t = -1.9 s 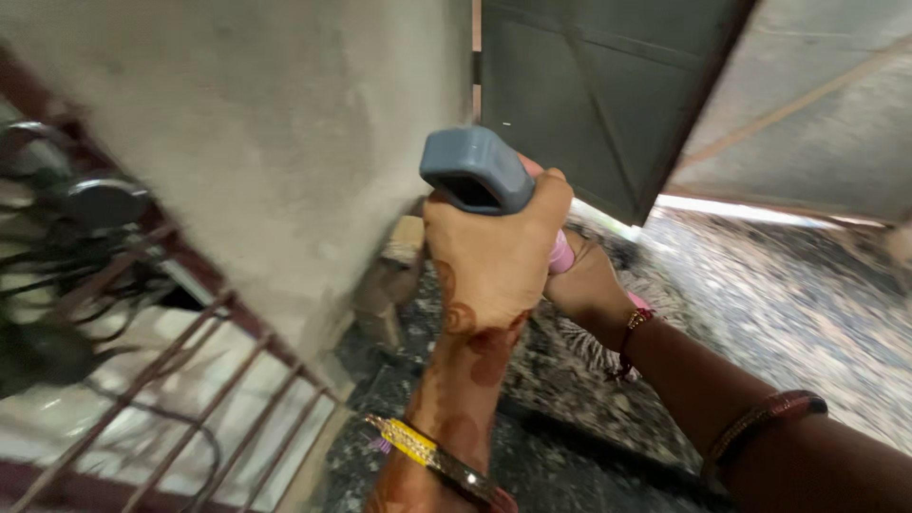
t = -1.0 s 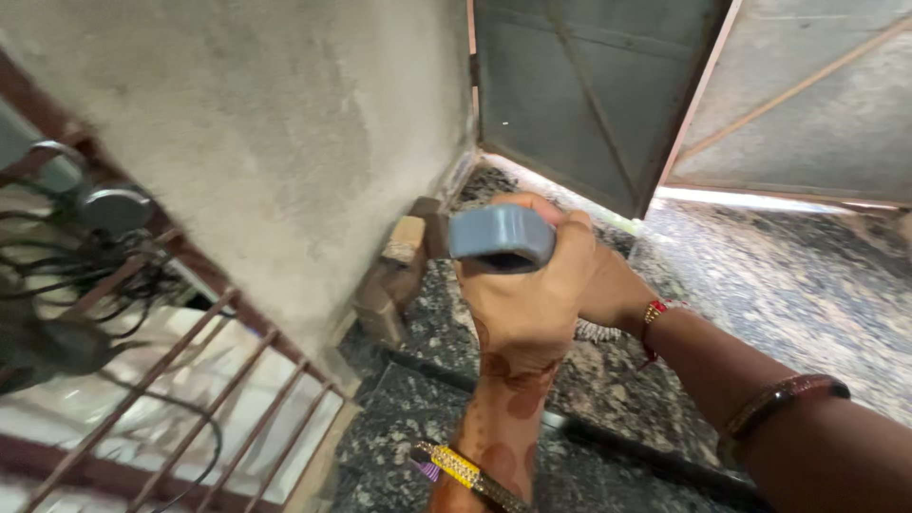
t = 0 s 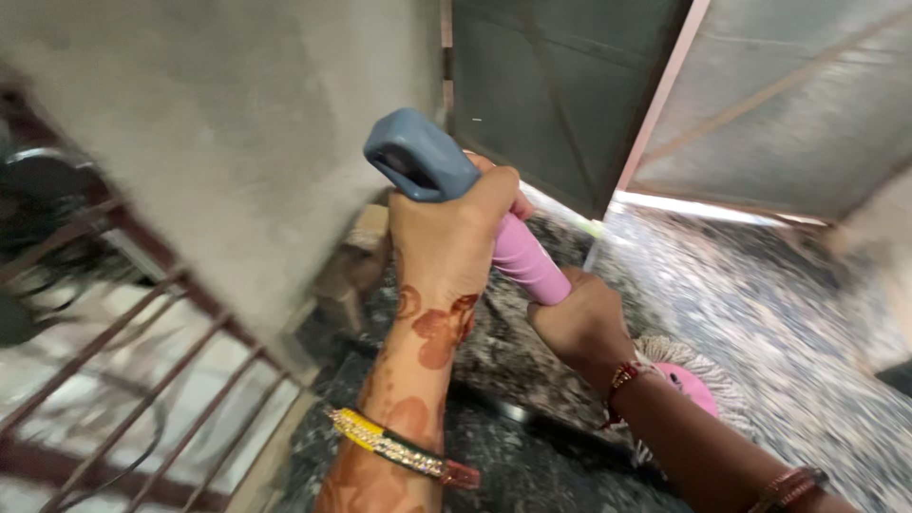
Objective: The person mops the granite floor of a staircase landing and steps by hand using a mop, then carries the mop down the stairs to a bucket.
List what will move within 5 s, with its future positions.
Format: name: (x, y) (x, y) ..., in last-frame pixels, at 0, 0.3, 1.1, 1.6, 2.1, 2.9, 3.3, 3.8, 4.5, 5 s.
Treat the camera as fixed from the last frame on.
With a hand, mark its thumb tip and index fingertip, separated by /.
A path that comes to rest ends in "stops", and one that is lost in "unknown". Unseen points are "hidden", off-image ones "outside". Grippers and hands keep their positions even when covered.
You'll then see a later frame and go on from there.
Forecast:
pink spin mop with grey handle tip: (549, 286) (368, 288) (265, 348) (345, 361) (560, 389) (488, 450) (376, 494) outside outside (653, 461)
left hand: (507, 177)/(507, 191) (263, 186)/(274, 203) (116, 296)/(114, 318) (148, 261)/(177, 290) (418, 254)/(424, 257) (140, 452)/(178, 425) outside outside outside outside
right hand: (534, 300)/(544, 293) (376, 303)/(382, 289) (265, 377)/(271, 350) (334, 372)/(339, 349) (527, 397)/(535, 358) (493, 392)/(520, 368) (406, 407)/(425, 378) (509, 453)/(514, 414) (724, 470)/(748, 426) (606, 405)/(651, 366)

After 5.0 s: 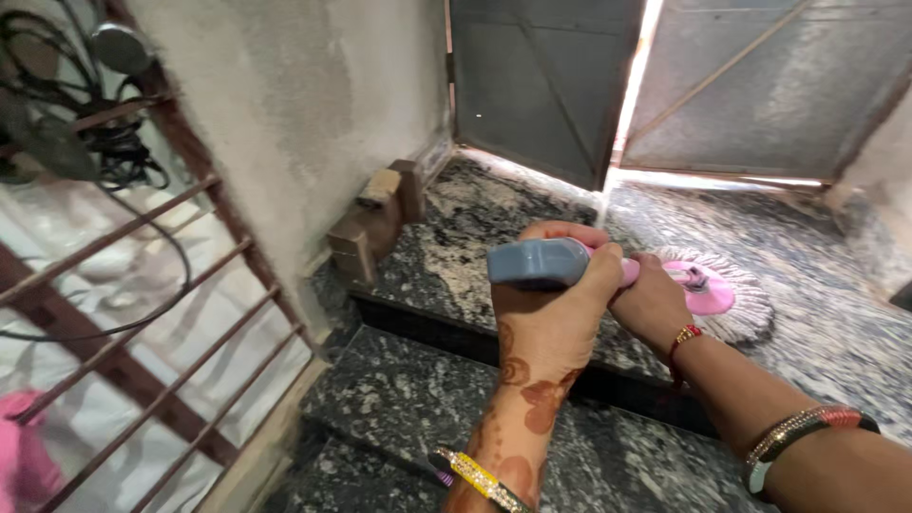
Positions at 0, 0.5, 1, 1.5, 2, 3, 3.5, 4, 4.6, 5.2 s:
pink spin mop with grey handle tip: (627, 272) (422, 249) (340, 254) (415, 285) (487, 279) (445, 306) (508, 351) (555, 343) (579, 350) (586, 335)
left hand: (621, 254)/(599, 243) (395, 234)/(378, 228) (303, 244)/(278, 241) (321, 225)/(316, 225) (296, 108)/(328, 136) (336, 163)/(325, 175) (494, 242)/(475, 240) (580, 348)/(549, 328) (610, 379)/(596, 367) (600, 365)/(587, 347)
right hand: (596, 281)/(632, 256) (431, 272)/(447, 252) (352, 253)/(377, 229) (418, 297)/(431, 268) (483, 293)/(509, 273) (479, 346)/(486, 324) (523, 386)/(526, 374) (562, 394)/(577, 371) outside/(579, 502) outside

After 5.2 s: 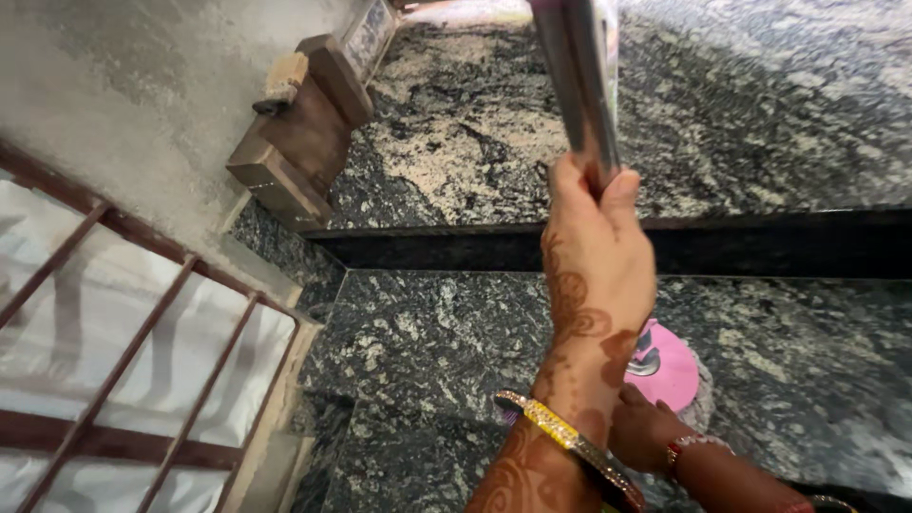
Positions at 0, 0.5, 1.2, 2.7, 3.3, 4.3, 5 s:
pink spin mop with grey handle tip: (593, 150) (624, 144) (686, 109) hidden hidden hidden hidden
left hand: (627, 171)/(594, 149) (653, 166)/(623, 150) (704, 142)/(673, 112) unknown
right hand: (611, 446)/(606, 431) (603, 455)/(591, 432) (596, 443)/(583, 406) outside unknown

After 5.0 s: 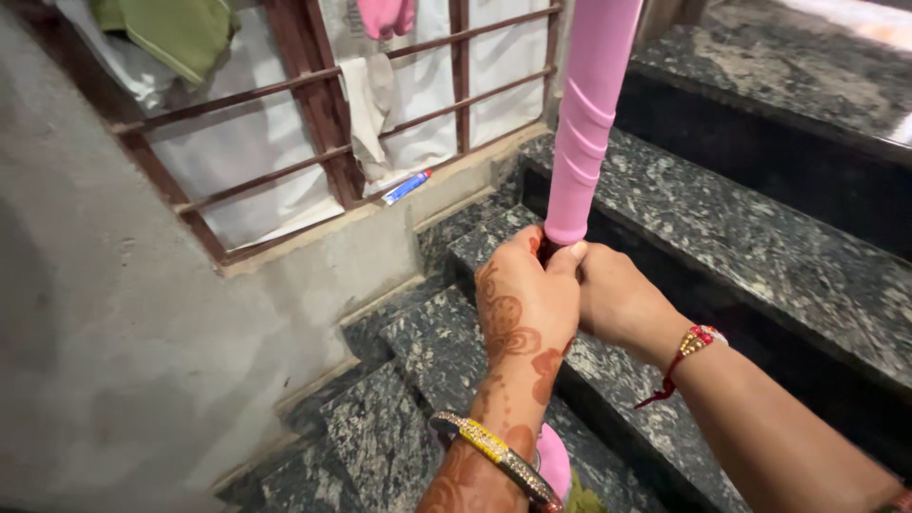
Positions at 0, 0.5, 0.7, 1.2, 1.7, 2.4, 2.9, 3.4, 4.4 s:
pink spin mop with grey handle tip: (564, 232) (542, 292) (491, 337) (312, 464) outside outside outside outside outside
left hand: (583, 243)/(562, 238) (562, 315)/(537, 299) (510, 361)/(485, 348) outside/(295, 491) outside outside outside outside outside
right hand: (547, 267)/(552, 274) (527, 341)/(537, 330) (478, 390)/(485, 374) outside/(346, 508) outside outside outside outside outside

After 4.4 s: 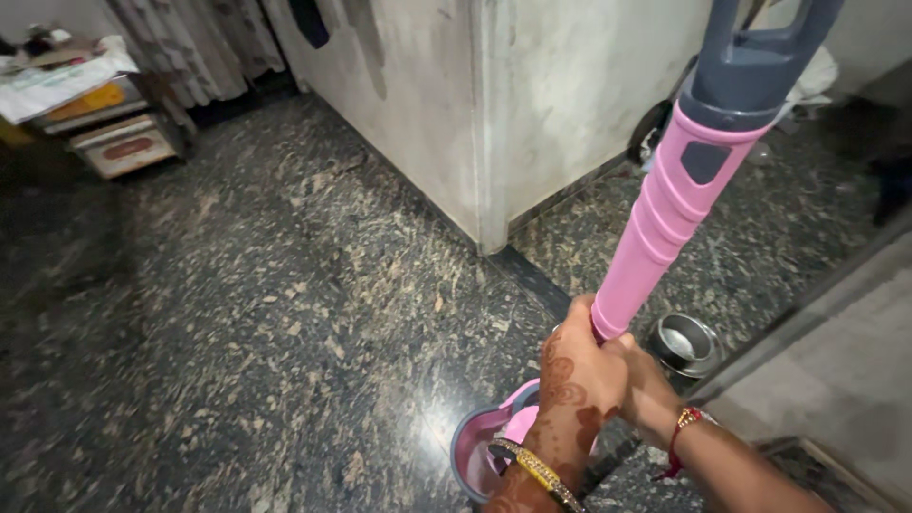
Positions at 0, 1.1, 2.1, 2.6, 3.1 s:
pink spin mop with grey handle tip: (611, 319) (560, 313) (523, 317) (518, 329) (488, 283)
left hand: (626, 335)/(603, 298) (572, 324)/(560, 291) (526, 328)/(518, 295) (522, 336)/(513, 311) (508, 272)/(485, 262)
right hand: (580, 377)/(595, 365) (539, 356)/(535, 323) (503, 347)/(510, 328) (500, 356)/(505, 333) (492, 310)/(504, 309)

